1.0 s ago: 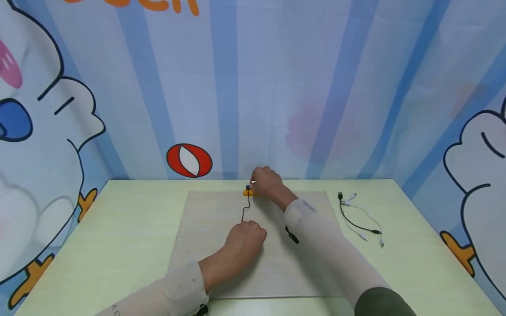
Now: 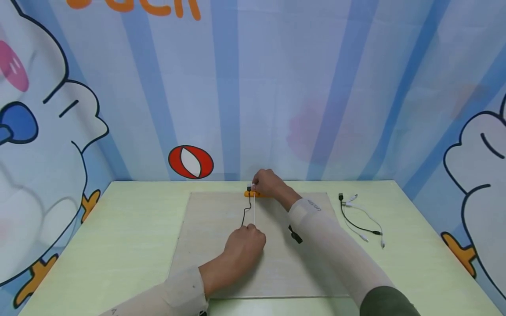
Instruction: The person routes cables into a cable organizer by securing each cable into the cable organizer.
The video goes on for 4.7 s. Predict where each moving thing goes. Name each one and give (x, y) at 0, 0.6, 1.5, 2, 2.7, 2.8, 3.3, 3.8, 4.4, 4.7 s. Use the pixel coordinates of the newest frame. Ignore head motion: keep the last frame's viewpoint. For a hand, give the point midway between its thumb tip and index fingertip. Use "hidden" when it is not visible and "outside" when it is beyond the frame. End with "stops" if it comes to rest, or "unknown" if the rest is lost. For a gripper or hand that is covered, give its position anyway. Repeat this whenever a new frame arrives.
left hand: (252, 234) (250, 232) (251, 221) (261, 215) (274, 206) (277, 205) (295, 201) (311, 197) (328, 201) (336, 202)
right hand: (252, 185) (254, 183) (272, 195) (279, 199) (293, 207) (295, 208) (307, 215) (323, 231) (345, 237) (362, 243)

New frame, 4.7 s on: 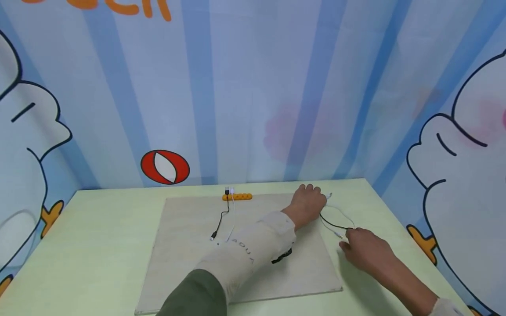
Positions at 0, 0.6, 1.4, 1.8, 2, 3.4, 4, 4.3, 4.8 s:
white USB cable: (344, 213) (344, 213) (347, 215) (348, 215) (351, 215) (310, 217) (282, 220) (271, 219) (256, 215)
left hand: (312, 202) (319, 205) (322, 203) (323, 202) (325, 202) (298, 192) (277, 193) (269, 192) (251, 188)
right hand: (337, 240) (349, 238) (357, 233) (359, 234) (360, 235) (317, 234) (291, 241) (279, 238) (265, 232)

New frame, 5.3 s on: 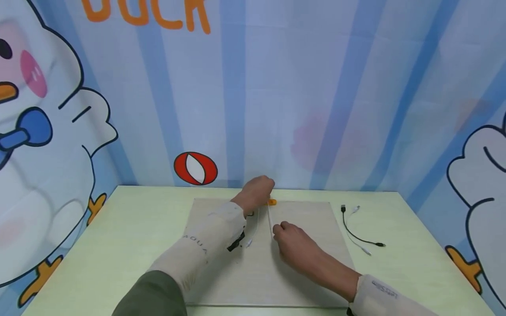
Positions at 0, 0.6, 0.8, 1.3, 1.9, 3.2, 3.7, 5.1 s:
right hand: (276, 232) (268, 230) (267, 231) (266, 234) (266, 238) stops

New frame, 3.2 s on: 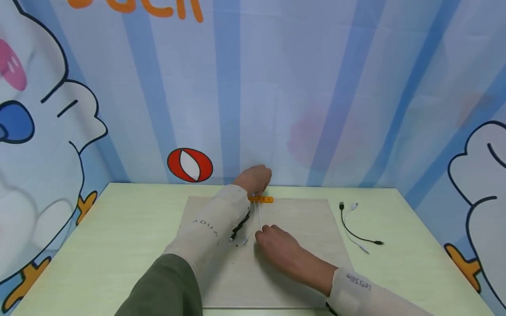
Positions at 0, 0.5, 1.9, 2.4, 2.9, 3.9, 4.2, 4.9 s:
white USB cable: (260, 215) (261, 216) (262, 223) (262, 227) (266, 229) stops
left hand: (257, 188) (257, 188) (258, 190) (260, 192) (267, 191) (299, 201) (309, 204) (322, 206)
right hand: (264, 234) (265, 234) (266, 236) (268, 237) (274, 239) (299, 243) (306, 246) (324, 245)

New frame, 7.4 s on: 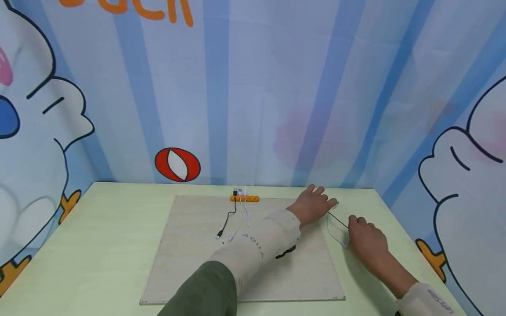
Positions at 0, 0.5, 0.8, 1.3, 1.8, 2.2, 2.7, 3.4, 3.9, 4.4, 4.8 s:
black USB cable: (339, 220) (335, 222) (329, 221) (314, 223) (304, 220) (292, 215) (279, 211) (260, 214) (254, 215) stops
left hand: (322, 202) (314, 201) (306, 203) (295, 205) (285, 202) (273, 194) (262, 189) (249, 188) (248, 189) (253, 193) (255, 189)
right hand: (346, 225) (344, 228) (341, 229) (325, 234) (318, 231) (309, 229) (293, 227) (272, 232) (260, 230) stops

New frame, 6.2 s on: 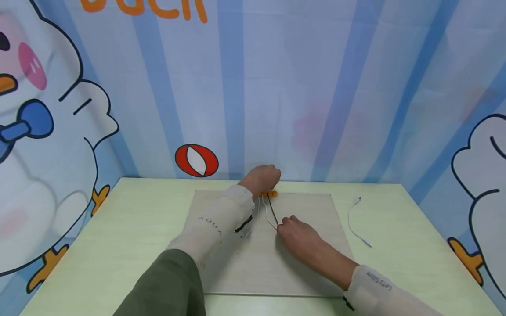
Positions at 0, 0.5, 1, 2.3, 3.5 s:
left hand: (269, 184) (265, 180) (265, 183) (278, 184) (326, 195)
right hand: (284, 227) (283, 228) (283, 230) (301, 233) (335, 235)

